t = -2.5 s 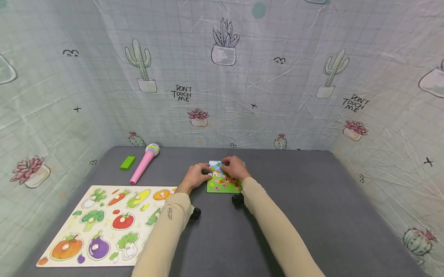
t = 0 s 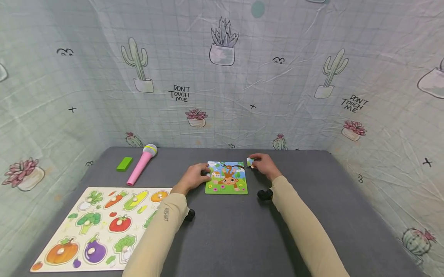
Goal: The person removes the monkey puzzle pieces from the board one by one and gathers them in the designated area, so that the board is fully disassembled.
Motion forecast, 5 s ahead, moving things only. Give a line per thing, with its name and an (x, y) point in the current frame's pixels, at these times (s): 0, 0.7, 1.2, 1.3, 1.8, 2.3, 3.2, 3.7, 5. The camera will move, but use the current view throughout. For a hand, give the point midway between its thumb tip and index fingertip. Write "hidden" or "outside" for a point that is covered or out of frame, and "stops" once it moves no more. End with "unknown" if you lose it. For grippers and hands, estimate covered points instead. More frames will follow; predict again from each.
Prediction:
right hand: (250, 160) (256, 161) (258, 163) (258, 165) (256, 165) (254, 162) (219, 168) (218, 170) (222, 166)

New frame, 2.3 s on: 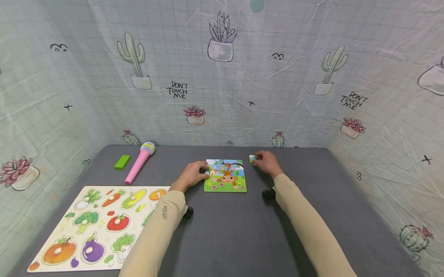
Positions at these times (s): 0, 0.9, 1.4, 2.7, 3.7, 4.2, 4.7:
blue puzzle piece with monkey tail: (225, 165) hidden hidden (224, 163) (225, 163) (227, 160) (244, 152)
right hand: (253, 159) (218, 166) (216, 167) (220, 163) (223, 166) (228, 162) (244, 153)

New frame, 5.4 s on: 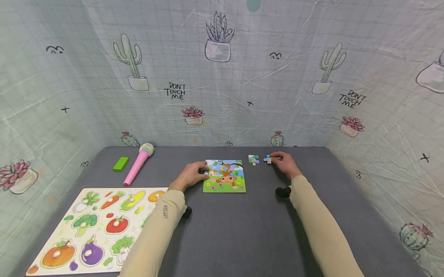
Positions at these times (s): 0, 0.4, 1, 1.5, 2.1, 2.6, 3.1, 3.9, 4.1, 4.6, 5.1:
right hand: (270, 158) (267, 158) (268, 160) (270, 161) (263, 156) (237, 164) (233, 168) (231, 171) stops

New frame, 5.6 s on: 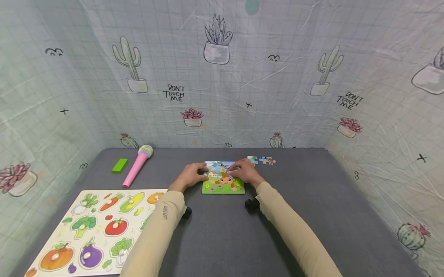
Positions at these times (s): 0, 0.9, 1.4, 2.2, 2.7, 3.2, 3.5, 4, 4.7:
blue puzzle piece with branch: (233, 167) (237, 162) (273, 152) (285, 160) stops
right hand: (229, 173) (235, 167) (270, 153) (287, 161) (286, 163) (285, 163) (282, 161) (230, 165) (214, 176)

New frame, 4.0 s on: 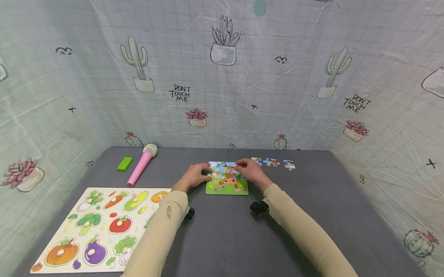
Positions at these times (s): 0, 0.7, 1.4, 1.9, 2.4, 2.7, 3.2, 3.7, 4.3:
puzzle piece with little house: (216, 177) (216, 177) (215, 177) (216, 176) (215, 176) (218, 174) (252, 171) (257, 171) (257, 170)
right hand: (234, 166) (217, 177) (216, 177) (217, 176) (213, 175) (220, 172) (253, 170) (259, 171) (259, 173)

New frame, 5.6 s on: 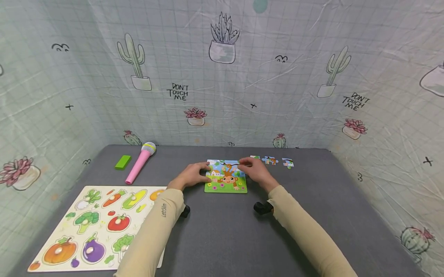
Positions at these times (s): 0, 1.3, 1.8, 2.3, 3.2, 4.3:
puzzle piece with monkey face: (226, 176) (225, 176) (226, 175) (225, 175) (250, 174) (273, 173)
right hand: (238, 165) (224, 177) (224, 176) (223, 177) (249, 171) (272, 174)

